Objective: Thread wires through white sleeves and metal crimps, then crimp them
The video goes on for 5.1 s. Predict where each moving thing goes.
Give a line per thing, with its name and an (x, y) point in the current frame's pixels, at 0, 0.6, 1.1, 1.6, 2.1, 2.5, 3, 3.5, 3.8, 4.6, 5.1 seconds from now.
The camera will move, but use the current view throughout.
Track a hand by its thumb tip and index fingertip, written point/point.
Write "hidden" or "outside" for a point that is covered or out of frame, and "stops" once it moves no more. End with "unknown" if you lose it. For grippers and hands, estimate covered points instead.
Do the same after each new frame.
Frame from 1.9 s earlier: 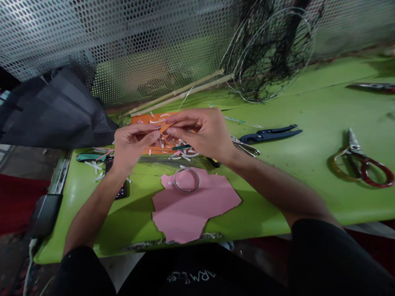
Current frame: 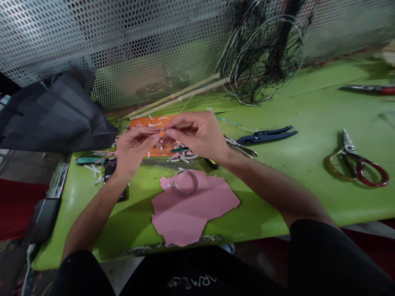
twisted thin wire assembly: (162, 132) (162, 136) (161, 136) (163, 137) (163, 137) (166, 137) (163, 140) (160, 139) (163, 138) stops
left hand: (162, 137)/(158, 133) (164, 137)/(160, 137) (160, 137)/(155, 137) (164, 139)/(160, 140) (163, 140)/(160, 141) (162, 140)/(162, 141) (164, 139)/(161, 144) (159, 137)/(157, 141) (160, 143)/(159, 140) (164, 141)/(161, 146) (166, 140)/(163, 144)
right hand: (164, 134)/(163, 134) (165, 139)/(159, 137) (163, 139)/(168, 132) (160, 140)/(168, 143) (165, 138)/(163, 143) (159, 142)/(167, 142) (171, 140)/(163, 145) (173, 137)/(170, 139) (160, 142)/(164, 143) (170, 142)/(163, 148) (167, 141)/(168, 145)

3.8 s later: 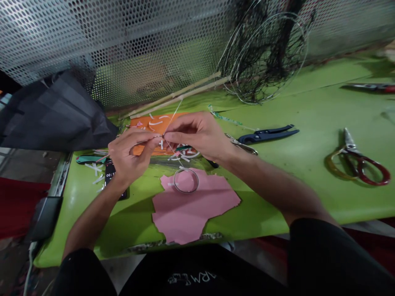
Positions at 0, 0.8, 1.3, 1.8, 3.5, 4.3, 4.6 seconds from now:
right hand: (161, 140)/(165, 142) (171, 140)/(163, 146) (168, 139)/(169, 144) (167, 138)/(171, 141) unknown

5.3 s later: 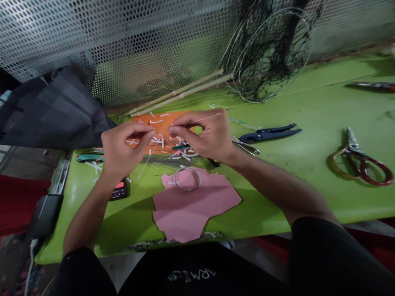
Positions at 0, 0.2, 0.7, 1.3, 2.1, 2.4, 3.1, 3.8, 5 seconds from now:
twisted thin wire assembly: (160, 131) (161, 135) (163, 137) (164, 138) (167, 137) (165, 135) (159, 131) (166, 137) (166, 140)
left hand: (156, 134)/(156, 133) (160, 132)/(158, 139) (169, 141)/(165, 141) (167, 140)/(165, 144) (168, 140)/(165, 142) (168, 135)/(160, 139) (158, 133)/(156, 131) (168, 142)/(164, 142) (164, 141)/(161, 145)
right hand: (169, 130)/(168, 135) (170, 132)/(168, 138) (174, 136)/(169, 143) (171, 138)/(168, 143) (165, 138)/(169, 141) (163, 136)/(167, 139) (169, 130)/(170, 134) (166, 141)/(172, 144) (172, 141)/(171, 149)

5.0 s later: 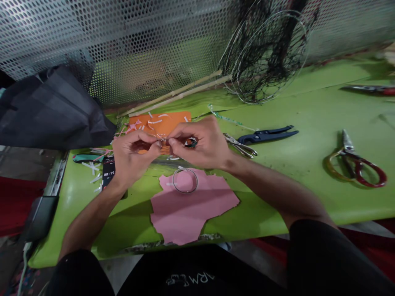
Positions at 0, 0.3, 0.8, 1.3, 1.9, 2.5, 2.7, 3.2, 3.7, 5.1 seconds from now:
twisted thin wire assembly: (164, 141) (164, 136) (159, 134) (150, 129) (124, 160) (131, 166) (137, 174) (148, 177) (152, 180) (166, 166)
long thin straight wire: hidden hidden hidden hidden hidden (174, 137) (181, 122) (177, 134) (177, 138) (180, 133)
left hand: (162, 142)/(159, 146) (162, 138)/(159, 141) (164, 134)/(160, 139) (155, 132)/(148, 135) (131, 159)/(125, 160) (134, 165)/(129, 166) (142, 169)/(136, 167) (153, 176)/(148, 175) (154, 182)/(151, 182) (170, 160)/(166, 163)
right hand: (170, 143)/(169, 151) (169, 137)/(171, 147) (162, 133)/(169, 143) (171, 127)/(172, 134) (171, 162)/(170, 165) (174, 142)/(173, 141) (176, 143)/(180, 143) (175, 153)/(178, 151) (181, 154)/(180, 152) (178, 151)/(183, 150)

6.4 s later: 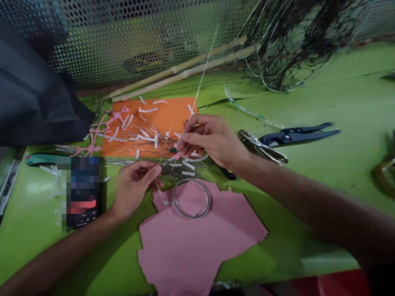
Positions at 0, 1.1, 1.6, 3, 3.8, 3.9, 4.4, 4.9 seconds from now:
long thin straight wire: (196, 100) (202, 115) (204, 135) (201, 132) (208, 132) (210, 134) (212, 144) (213, 147)
right hand: (175, 139)/(187, 135) (175, 144)/(186, 137) (177, 152)/(191, 145) (177, 149)/(188, 143) (175, 154)/(183, 166) (176, 155)/(177, 158) (173, 165)/(174, 171) (175, 169)/(176, 176)

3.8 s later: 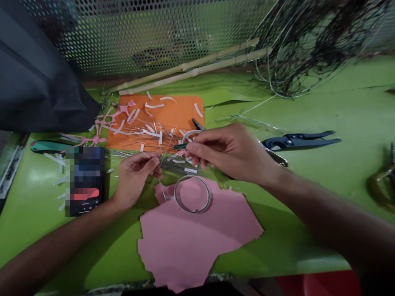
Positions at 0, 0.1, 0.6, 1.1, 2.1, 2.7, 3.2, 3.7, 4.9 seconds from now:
long thin straight wire: (215, 130) (216, 132) (217, 142) (218, 145) stops
left hand: (162, 159)/(160, 159) (163, 160)/(161, 160) (164, 161)/(166, 161) (163, 160)/(167, 161) (166, 165)/(168, 162) (164, 163)/(166, 161) (164, 162)/(165, 159) (167, 165)/(166, 162) (166, 166)/(167, 163)
right hand: (181, 149)/(188, 161) (182, 150)/(182, 153) (177, 160)/(176, 167) (179, 164)/(179, 171) (176, 165)/(177, 170) (177, 163)/(180, 168) (181, 164)/(182, 170) (180, 165)/(180, 167) (178, 164)/(181, 170)

